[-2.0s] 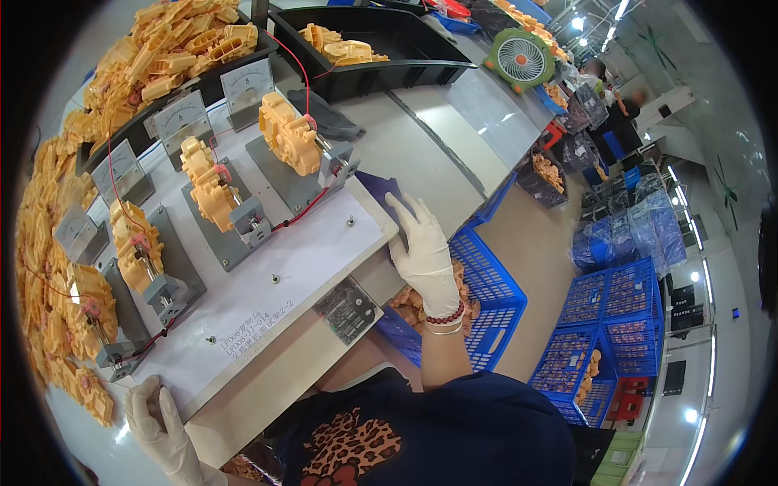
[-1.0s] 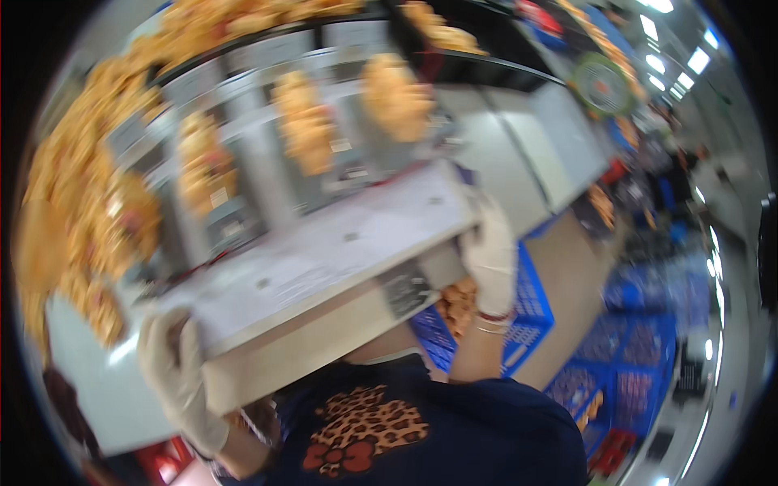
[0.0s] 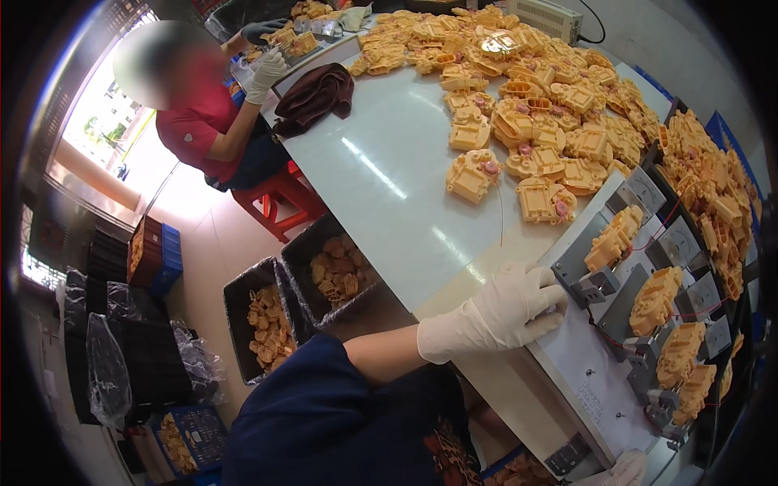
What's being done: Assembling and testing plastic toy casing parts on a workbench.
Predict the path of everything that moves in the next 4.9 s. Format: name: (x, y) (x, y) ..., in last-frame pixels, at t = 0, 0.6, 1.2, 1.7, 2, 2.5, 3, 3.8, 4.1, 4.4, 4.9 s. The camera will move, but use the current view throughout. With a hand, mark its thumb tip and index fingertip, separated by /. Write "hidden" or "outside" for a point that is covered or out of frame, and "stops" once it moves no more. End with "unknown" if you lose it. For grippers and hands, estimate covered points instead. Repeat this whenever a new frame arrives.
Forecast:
left hand: (554, 318)/(556, 309) (554, 315)/(557, 305) (534, 294)/(542, 286) (533, 296)/(541, 288) (535, 298)/(541, 289) (533, 297)/(541, 289) (530, 301)/(533, 295) (581, 372)/(588, 364) (579, 372)/(584, 369) (539, 308)/(541, 304) (533, 309)/(530, 310)
right hand: (640, 466)/(637, 458) (644, 464)/(624, 482) (664, 481)/(677, 426) outside/(674, 455) outside/(670, 456) outside/(672, 451) outside/(662, 471) (616, 427)/(631, 425) (608, 410)/(619, 407) (610, 433)/(629, 427) (592, 387)/(597, 378)

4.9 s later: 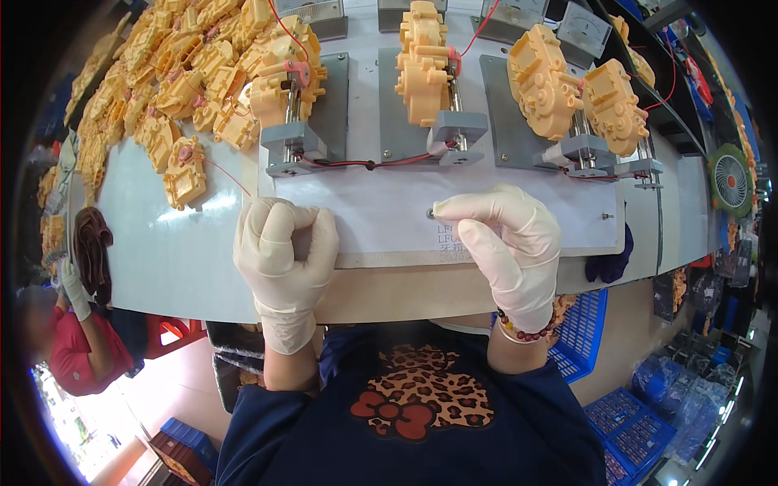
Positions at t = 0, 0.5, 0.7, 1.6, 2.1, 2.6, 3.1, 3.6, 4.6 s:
left hand: (319, 215)/(309, 225) (315, 216)/(305, 223) (314, 218)/(306, 212) (320, 216)/(302, 197) (320, 208)/(306, 211) stops
right hand: (455, 228)/(447, 217) (433, 213)/(434, 199) (433, 214)/(436, 201) (431, 216)/(437, 202) (433, 219)/(430, 210) (436, 218)/(436, 207) (436, 217)/(438, 208) (431, 212)/(436, 204) (540, 216)/(546, 203)

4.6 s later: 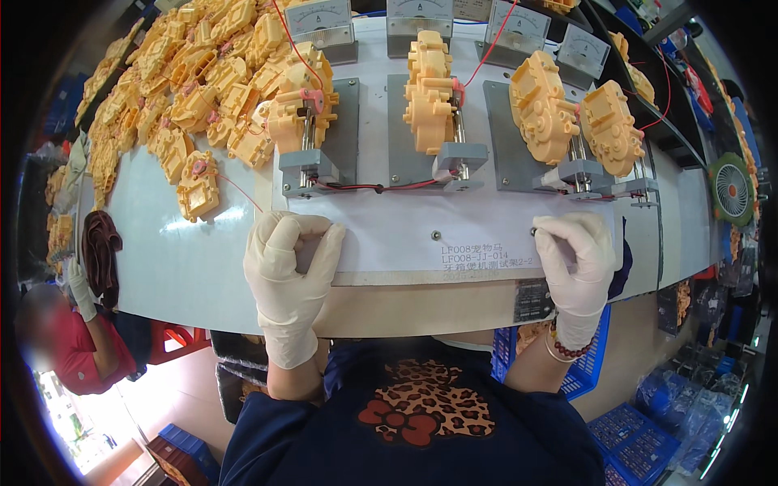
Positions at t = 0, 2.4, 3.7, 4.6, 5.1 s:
right hand: (541, 236)/(546, 224) (531, 229)/(537, 222) (605, 234)/(608, 226) stops

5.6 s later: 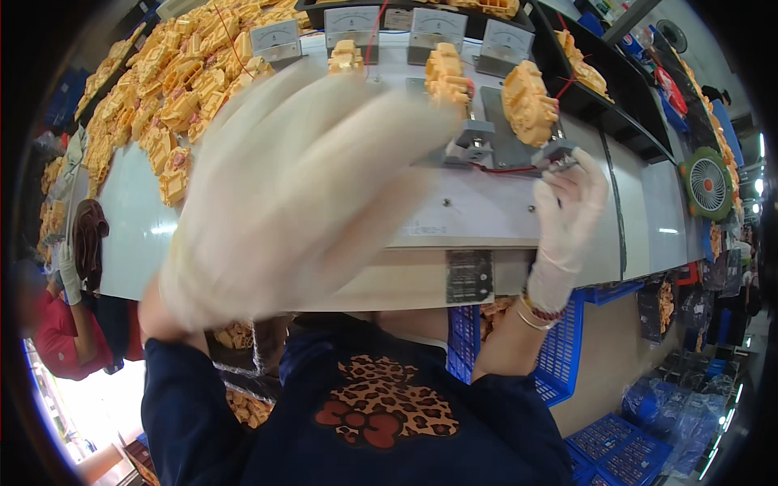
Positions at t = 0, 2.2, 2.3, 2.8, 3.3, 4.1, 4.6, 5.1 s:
yellow plastic gearbox casing: (244, 104) (244, 104) (244, 104) (244, 104) (246, 106) (155, 423) (149, 186) (238, 84)
yellow plastic gearbox casing: (447, 79) (120, 349) (158, 417) hidden hidden hidden hidden hidden
left hand: (398, 169)/(427, 123) (106, 349)/(107, 335) (152, 405)/(159, 405) (107, 261)/(107, 244) (269, 57)/(266, 60) (129, 424)/(144, 430) (122, 161)/(143, 144) (284, 42)/(283, 58)
right hand: (537, 184)/(576, 153) (505, 166)/(537, 124) (528, 188)/(551, 139) (281, 230)/(281, 159) (263, 235)/(248, 181) (327, 226)/(331, 145) (251, 196)/(250, 141) (251, 229)/(240, 177)

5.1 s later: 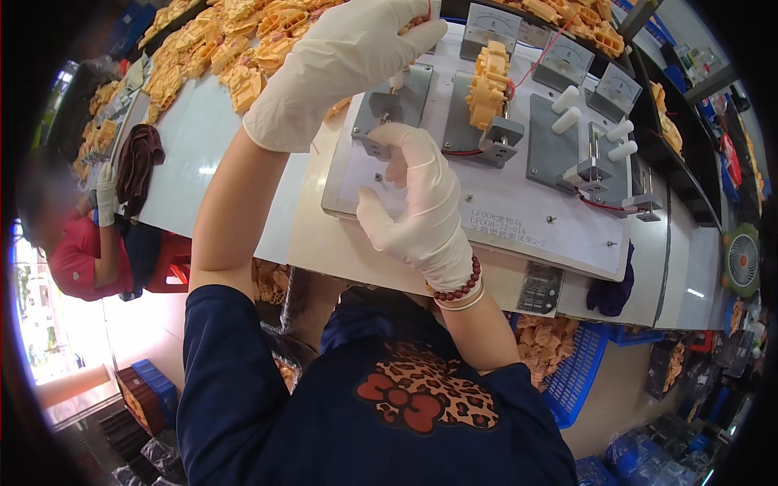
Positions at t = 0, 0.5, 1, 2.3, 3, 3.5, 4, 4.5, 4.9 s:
yellow plastic gearbox casing: (389, 43) (382, 48) (391, 65) (391, 65) (391, 65) (394, 65) outside hidden hidden
left hand: (453, 23)/(437, 35) (411, 26)/(403, 38) (338, 112)/(331, 95) (370, 186)/(371, 176) (369, 182)/(365, 172) (375, 66)/(377, 50) unknown
right hand: (369, 190)/(376, 135) (370, 195)/(375, 140) (426, 188)/(443, 139) (425, 195)/(424, 180) (421, 194)/(422, 179) (365, 193)/(373, 131) (357, 192)/(378, 120) (444, 196)/(455, 157) (454, 185)/(484, 143)

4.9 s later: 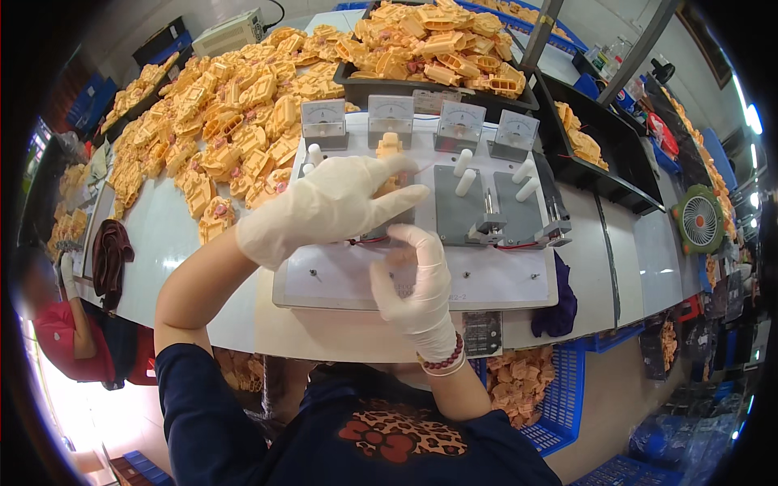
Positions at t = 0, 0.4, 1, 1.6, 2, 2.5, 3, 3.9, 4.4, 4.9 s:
yellow plastic gearbox casing: (389, 166) (433, 17) hidden hidden hidden hidden hidden hidden hidden hidden
yellow plastic gearbox casing: (216, 221) (216, 221) (216, 221) (224, 225) (203, 240) (235, 239) (295, 152) (309, 178) stops
yellow plastic gearbox casing: (271, 198) (271, 198) (271, 198) (271, 198) (271, 198) (271, 198) (271, 198) (249, 219) (249, 230) (395, 143)
left hand: (406, 198)/(406, 167) outside/(435, 0) (340, 60)/(347, 45) (258, 246)/(231, 221) (176, 248)/(205, 225) (222, 247)/(236, 209) (308, 165)/(319, 164) (242, 210)/(249, 200) (227, 258)/(266, 215) (391, 134)/(418, 135)
right hand: (378, 268)/(393, 228) (377, 289)/(388, 254) (392, 277)/(426, 228) (364, 317)/(360, 280) (325, 267)/(340, 209) (333, 292)/(324, 242) (317, 300)/(306, 245) (422, 269)/(444, 221) (410, 281)/(416, 242) (397, 284)/(399, 250)

